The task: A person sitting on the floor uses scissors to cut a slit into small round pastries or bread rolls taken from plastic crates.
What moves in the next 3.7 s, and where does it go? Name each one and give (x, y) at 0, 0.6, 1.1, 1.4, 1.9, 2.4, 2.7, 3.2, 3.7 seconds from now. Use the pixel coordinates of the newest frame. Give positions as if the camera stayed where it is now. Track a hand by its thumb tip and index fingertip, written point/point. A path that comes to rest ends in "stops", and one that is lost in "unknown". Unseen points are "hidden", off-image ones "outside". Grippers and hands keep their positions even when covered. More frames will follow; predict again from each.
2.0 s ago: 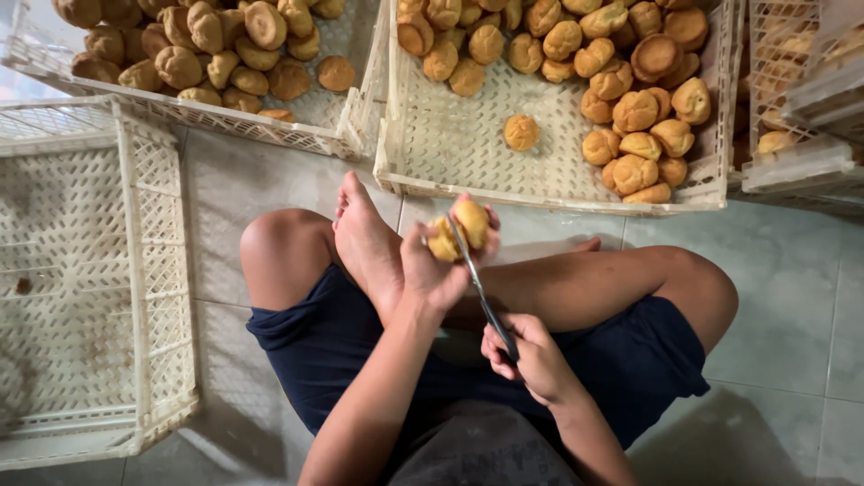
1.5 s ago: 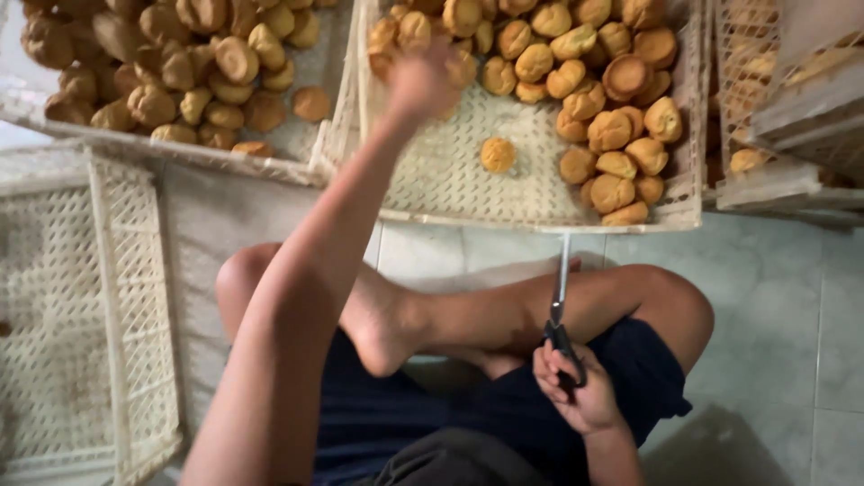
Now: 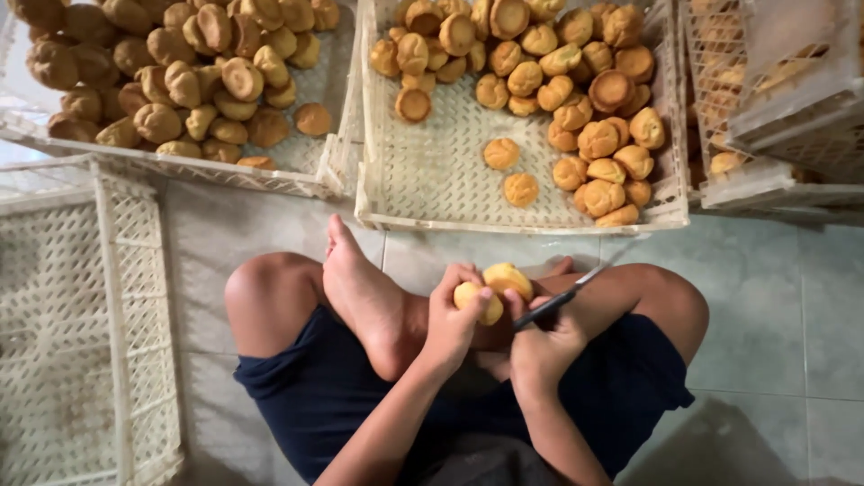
black-handled scissors: (567, 293) (515, 346) (501, 350) (497, 345) (496, 346) (486, 333) (487, 340) (488, 332) (487, 352)
round golden pastry: (477, 302) (450, 282) (435, 275) (437, 273) (438, 277) (446, 286) (441, 284) (448, 287) (431, 270)
round golden pastry: (508, 282) (466, 268) (451, 261) (452, 261) (453, 265) (461, 270) (455, 267) (463, 271) (443, 255)
left hand: (488, 290)/(482, 280) (443, 253)/(455, 243) (427, 247)/(436, 236) (429, 245)/(439, 237) (433, 249)/(443, 240) (442, 256)/(451, 244) (436, 255)/(441, 245) (444, 257)/(452, 247) (423, 242)/(431, 231)
right hand: (505, 292)/(525, 300) (527, 391)/(527, 401) (523, 391)/(527, 401) (518, 383)/(521, 397) (514, 382)/(516, 396) (500, 364)/(501, 375) (506, 363)/(498, 381) (506, 352)/(498, 371) (504, 391)/(511, 405)

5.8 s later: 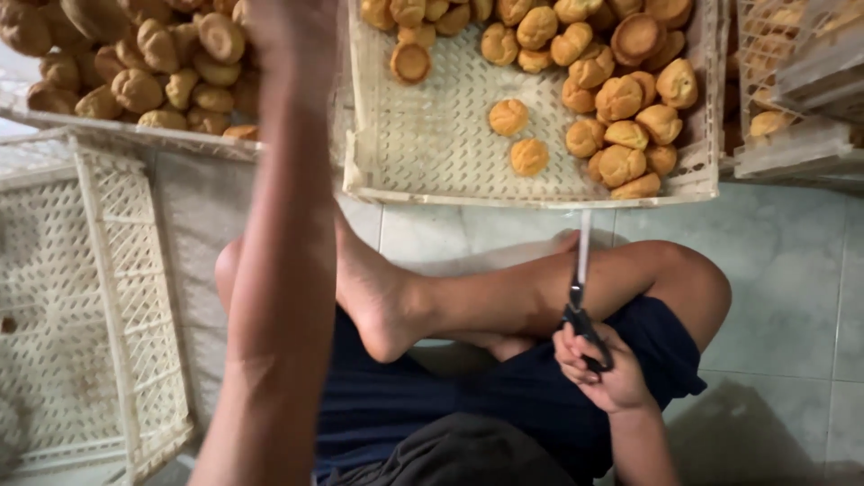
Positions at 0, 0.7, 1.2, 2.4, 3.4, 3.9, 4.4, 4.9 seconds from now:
black-handled scissors: (576, 300) (568, 309) (578, 254) (514, 349) (500, 331) (506, 332) (495, 318) (499, 337)
round golden pastry: (508, 117) (495, 224) (487, 286) (455, 259) (450, 266) (459, 270) (461, 271) (451, 262)
round golden pastry: (528, 157) (506, 183) (515, 281) (469, 256) (459, 255) (469, 257) (470, 255) (460, 250)
left hand: outside (504, 200)/(493, 164) (478, 249)/(486, 251) (446, 231)/(454, 226) (441, 234)/(447, 231) (449, 240)/(456, 233) (452, 238)/(461, 237) (442, 231)/(446, 228)
right hand: (579, 341)/(576, 347) (571, 344)/(569, 354) (523, 275)/(530, 276) (530, 392)/(536, 407) (510, 369)/(515, 384) (517, 371)/(523, 387) (503, 355)/(512, 371) (510, 388)/(515, 400)

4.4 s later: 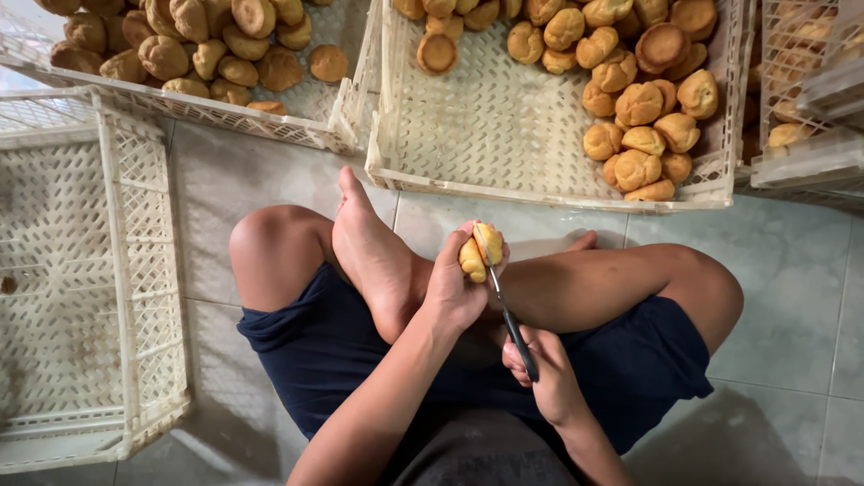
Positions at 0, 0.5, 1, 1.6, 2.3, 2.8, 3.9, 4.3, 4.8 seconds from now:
black-handled scissors: (505, 309) (506, 328) (514, 337) (491, 300) (492, 300) (573, 297) (594, 290) (608, 302) (612, 292)
round golden pastry: (473, 261) (463, 250) (461, 244) (460, 241) (463, 243) hidden hidden hidden hidden
round golden pastry: hidden hidden hidden hidden hidden hidden (525, 192) (519, 249) (519, 292)
round golden pastry: hidden hidden hidden hidden hidden hidden (537, 246) (552, 271) (551, 281)
left hand: (467, 227)/(475, 226) (457, 219)/(461, 216) (456, 214)/(464, 212) (456, 211)/(464, 212) (463, 241)/(478, 212) unknown
right hand: (511, 346)/(519, 362) (515, 379)/(519, 391) (530, 380)/(542, 396) (500, 341)/(508, 353) (495, 339)/(493, 346) (577, 340)/(570, 351) (552, 296)/(565, 270) (545, 303)/(561, 308) (558, 306)/(567, 306)

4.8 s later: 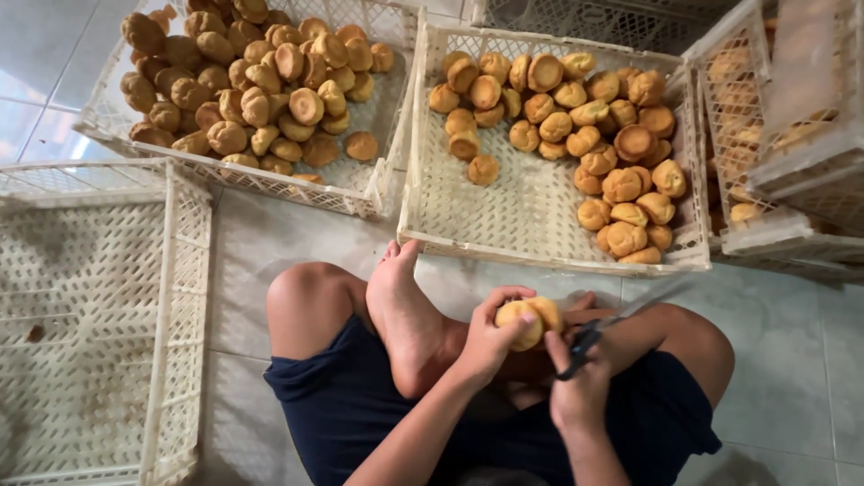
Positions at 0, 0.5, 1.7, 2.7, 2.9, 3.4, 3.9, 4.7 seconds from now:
black-handled scissors: (598, 325) (551, 378) (506, 371) (508, 384) (511, 386) (512, 371) (489, 332) (501, 340)
round golden pastry: (518, 324) (484, 300) (469, 289) (464, 281) (460, 278) (457, 275) (466, 278) (476, 281)
round golden pastry: (545, 316) (511, 300) (486, 281) (483, 277) (481, 274) (479, 270) (491, 278) (509, 285)
left hand: (528, 321)/(533, 296) (475, 282)/(488, 275) (456, 273)/(467, 264) (454, 269)/(473, 256) (436, 256)/(460, 255) (441, 254)/(458, 251) (457, 258)/(470, 259) (468, 270)/(475, 258)
right hand: (552, 340)/(561, 340) (551, 413)/(539, 414) (515, 401)/(512, 419) (516, 426)/(519, 435) (525, 431)/(530, 446) (531, 401)/(537, 420) (498, 369)/(503, 387) (509, 383)/(513, 393)

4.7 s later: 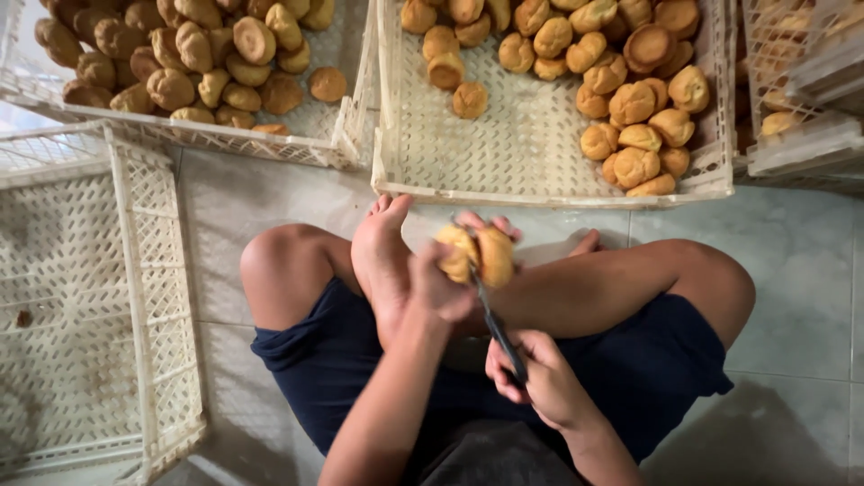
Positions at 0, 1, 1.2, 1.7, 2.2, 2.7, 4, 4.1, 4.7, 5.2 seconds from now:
black-handled scissors: (489, 313) (615, 273) (581, 242) (554, 288) (565, 340) (517, 356) (520, 354) (520, 353) (510, 314) (507, 335)
round golden pastry: (470, 100) (518, 173) (524, 276) (511, 281) (504, 272) (490, 257) (486, 256) (491, 258) (496, 261) (479, 202)
round golden pastry: (445, 72) (486, 160) (481, 270) (481, 294) (482, 279) (470, 264) (467, 263) (471, 265) (480, 273) (458, 215)
left hand: (445, 242)/(453, 227) (485, 138)/(504, 156) (478, 262)/(502, 256) (490, 288)/(502, 248) (470, 257)/(487, 245) (458, 242)/(473, 235) (459, 241)/(474, 232) (461, 242)/(477, 234) (469, 248)/(485, 239) (443, 184)/(464, 176)
right hand: (500, 359)/(503, 370) (566, 302)/(563, 295) (549, 273)/(550, 263) (542, 294)/(537, 280) (541, 358)/(537, 368) (531, 403)/(533, 415) (532, 403)/(541, 420) (532, 401)/(541, 418) (531, 344)/(523, 366) (525, 374)/(525, 395)

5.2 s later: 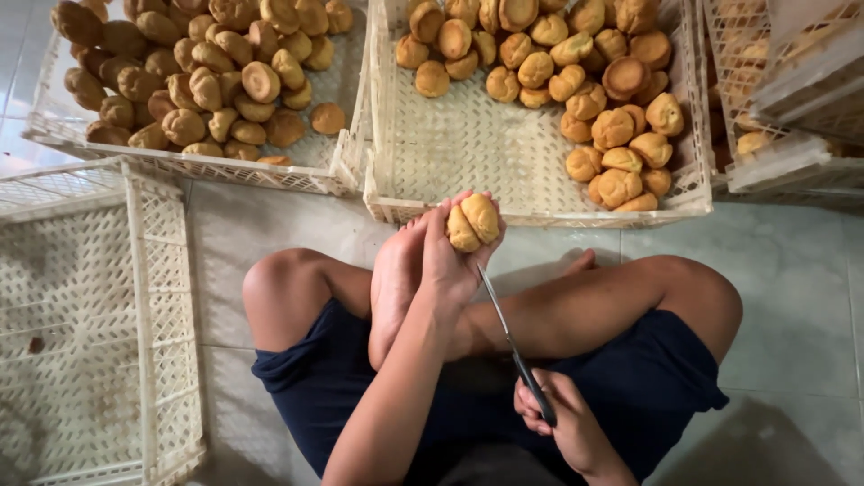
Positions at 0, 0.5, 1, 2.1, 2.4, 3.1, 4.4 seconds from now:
black-handled scissors: (512, 346) (519, 343) (515, 316) (574, 299) (619, 201) (572, 132) (549, 97)
round golden pastry: (482, 217) (485, 224) (512, 262) hidden hidden hidden hidden
round golden pastry: (462, 229) (465, 238) (487, 268) hidden hidden hidden hidden
round golden pastry: (431, 78) (431, 78) (431, 78) (431, 78) (420, 103) (401, 148) (399, 125)
left hand: (447, 200)/(466, 193) (453, 211)/(467, 201) (480, 241)/(495, 239) (232, 82)/(251, 59) (485, 87)/(452, 37) (457, 116)/(440, 89) (494, 104)/(484, 85)
right hand: (530, 383)/(531, 405) (534, 379)/(536, 404) (527, 365)/(537, 383) (574, 336)/(573, 350) (606, 243)/(602, 252) (553, 156)/(555, 173) (502, 136)/(526, 140)

